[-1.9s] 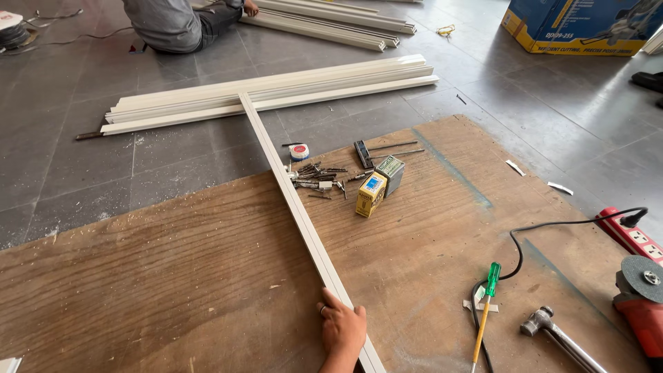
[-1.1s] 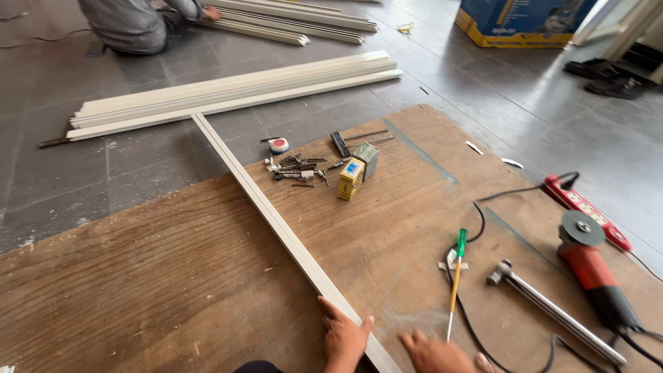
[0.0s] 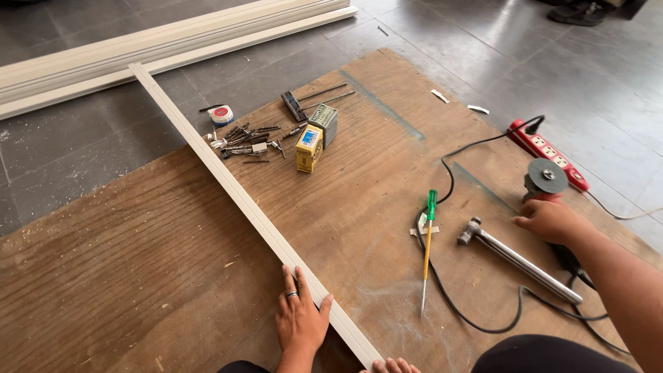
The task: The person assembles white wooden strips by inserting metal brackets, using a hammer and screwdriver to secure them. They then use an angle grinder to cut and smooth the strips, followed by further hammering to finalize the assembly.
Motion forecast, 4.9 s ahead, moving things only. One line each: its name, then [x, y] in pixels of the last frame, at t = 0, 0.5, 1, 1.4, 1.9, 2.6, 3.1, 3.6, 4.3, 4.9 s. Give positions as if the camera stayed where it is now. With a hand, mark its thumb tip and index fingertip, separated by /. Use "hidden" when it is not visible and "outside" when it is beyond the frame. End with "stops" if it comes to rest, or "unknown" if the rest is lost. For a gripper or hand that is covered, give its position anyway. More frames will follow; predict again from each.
orange and black angle grinder: [552, 216] [566, 231] [491, 218] [326, 261] [321, 322] [318, 343] [331, 335] [311, 281] [357, 226] [360, 232]
long white strip: [252, 218] [247, 210] [248, 203] [249, 215] stops
long white strip: [259, 214] [255, 208] [256, 200] [257, 212] stops
left hand: [330, 298]/[294, 268] [321, 300]/[288, 267] [328, 293]/[291, 266] [334, 254]/[326, 244] [311, 306]/[290, 285] [319, 315]/[302, 292] [326, 305]/[305, 280] [300, 260]/[278, 240] [389, 300]/[348, 255] [388, 294]/[344, 264]
right hand: [515, 223]/[523, 215] [548, 239]/[579, 229] [483, 235]/[493, 226] [329, 291]/[340, 264] [333, 363]/[332, 307] [267, 310]/[252, 269] [296, 309]/[278, 266] [323, 312]/[313, 298] [351, 243]/[352, 245] [351, 255]/[356, 249]

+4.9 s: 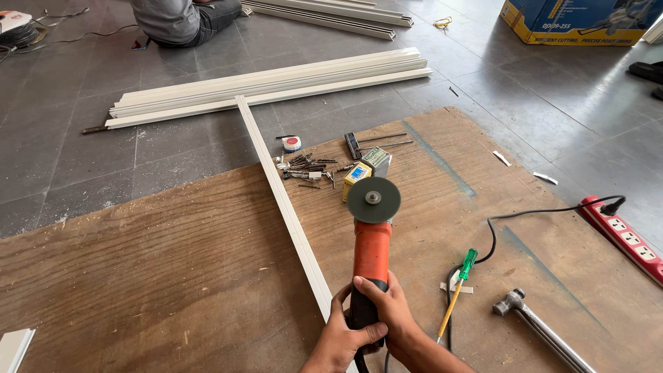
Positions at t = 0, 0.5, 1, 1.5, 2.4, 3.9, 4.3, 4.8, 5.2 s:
orange and black angle grinder: [371, 259] [367, 261] [333, 252] [334, 244] [352, 250] [330, 254] stops
long white strip: [295, 236] [295, 236] [295, 236] [295, 236] [276, 224] [268, 224] stops
long white strip: [302, 235] [302, 235] [302, 235] [302, 235] [283, 223] [274, 222] stops
left hand: [383, 322]/[353, 287] [382, 326]/[380, 299] [347, 273]/[335, 261] [331, 271]/[320, 261] [333, 304]/[315, 269] [318, 249]/[324, 247] stops
right hand: [357, 277]/[366, 274] [353, 247]/[352, 253] [314, 256]/[324, 252] [319, 243]/[328, 243] [334, 241]/[343, 243] [315, 252]/[323, 253] stops

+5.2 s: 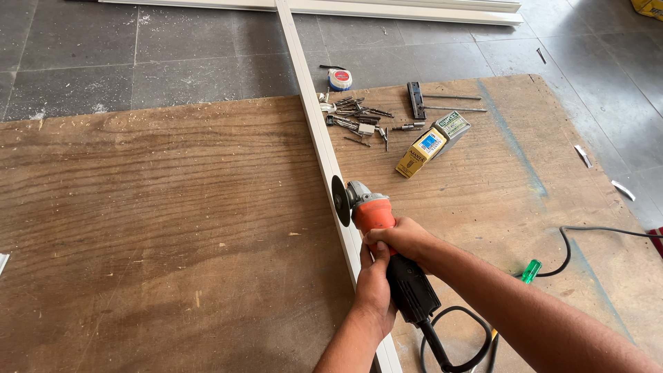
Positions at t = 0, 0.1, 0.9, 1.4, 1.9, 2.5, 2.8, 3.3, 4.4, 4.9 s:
left hand: [379, 240]/[378, 233] [378, 240]/[379, 232] [378, 239]/[378, 234] [376, 240]/[379, 232] [376, 240]/[378, 234] [390, 235]/[392, 226] stops

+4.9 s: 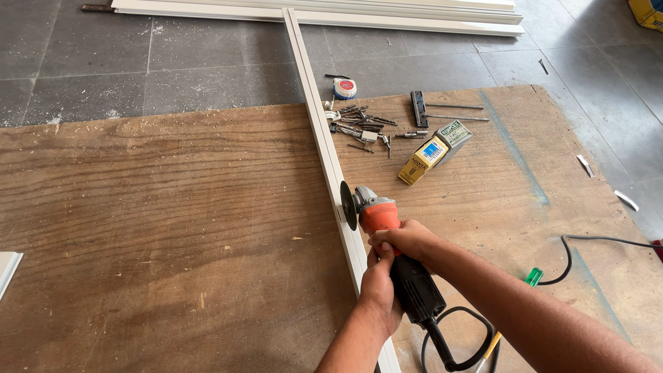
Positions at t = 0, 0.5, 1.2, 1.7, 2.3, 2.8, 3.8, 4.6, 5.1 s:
orange and black angle grinder: [394, 248] [402, 249] [399, 248] [400, 249] [398, 248] [397, 247] [407, 245] stops
left hand: [384, 242]/[391, 234] [394, 242]/[398, 236] [391, 242]/[395, 236] [390, 243]/[395, 235] [389, 242]/[394, 236] [387, 240]/[394, 235] [398, 238]/[403, 232] stops

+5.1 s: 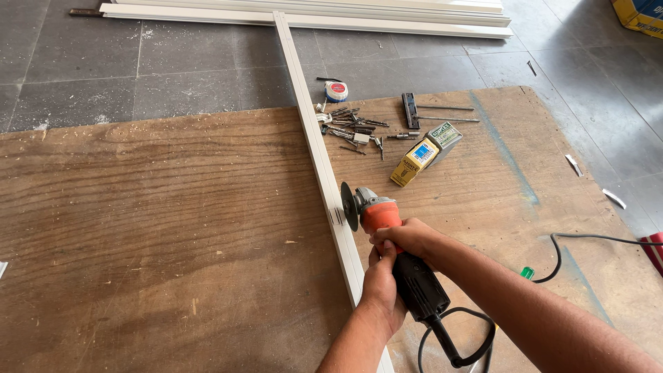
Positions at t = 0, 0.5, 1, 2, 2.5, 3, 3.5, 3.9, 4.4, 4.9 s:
orange and black angle grinder: [395, 247] [394, 246] [395, 247] [462, 275] outside outside outside outside [600, 345] [536, 290]
long white strip: [333, 216] [333, 216] [333, 216] [334, 218] [323, 194] [311, 193] [458, 125] [460, 205] [391, 225] [383, 220]
long white strip: [341, 214] [341, 214] [341, 214] [343, 219] [335, 196] [323, 195] [474, 131] [466, 216] [394, 233] [385, 229]
left hand: [384, 237]/[396, 233] [382, 237]/[396, 233] [383, 238]/[395, 234] [376, 310]/[339, 293] [368, 303]/[344, 294] [339, 265]/[306, 270] [470, 158]/[435, 141] [433, 235]/[417, 208] [353, 251]/[339, 229] [354, 242]/[343, 218]
right hand: [373, 239]/[381, 243] [374, 240]/[381, 242] [373, 240]/[381, 243] [445, 263]/[447, 270] outside outside outside outside [593, 341]/[582, 351] [521, 282]/[519, 286]

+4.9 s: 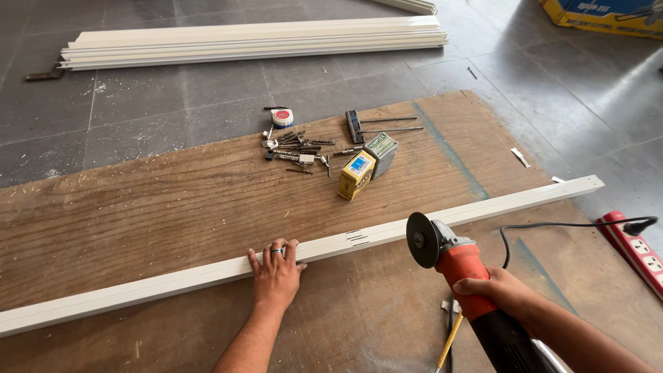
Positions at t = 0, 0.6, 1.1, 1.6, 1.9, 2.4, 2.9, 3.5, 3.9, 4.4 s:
orange and black angle grinder: [473, 290] [469, 291] [453, 295] [446, 293] [445, 293] [444, 294] [443, 293] [443, 296] [442, 295] [446, 290]
long white strip: [334, 249] [345, 256] [359, 269] stops
left hand: [304, 266]/[291, 244] [308, 271]/[298, 258] [329, 290]/[320, 274] [328, 293]/[321, 275] stops
right hand: [456, 284]/[461, 288] [451, 287]/[458, 288] [438, 293]/[442, 289] [432, 294]/[440, 287] [431, 294]/[439, 286] [431, 293]/[438, 286] [430, 293]/[437, 286] [430, 294]/[437, 288] [430, 295]/[438, 289] [431, 286]/[439, 284]

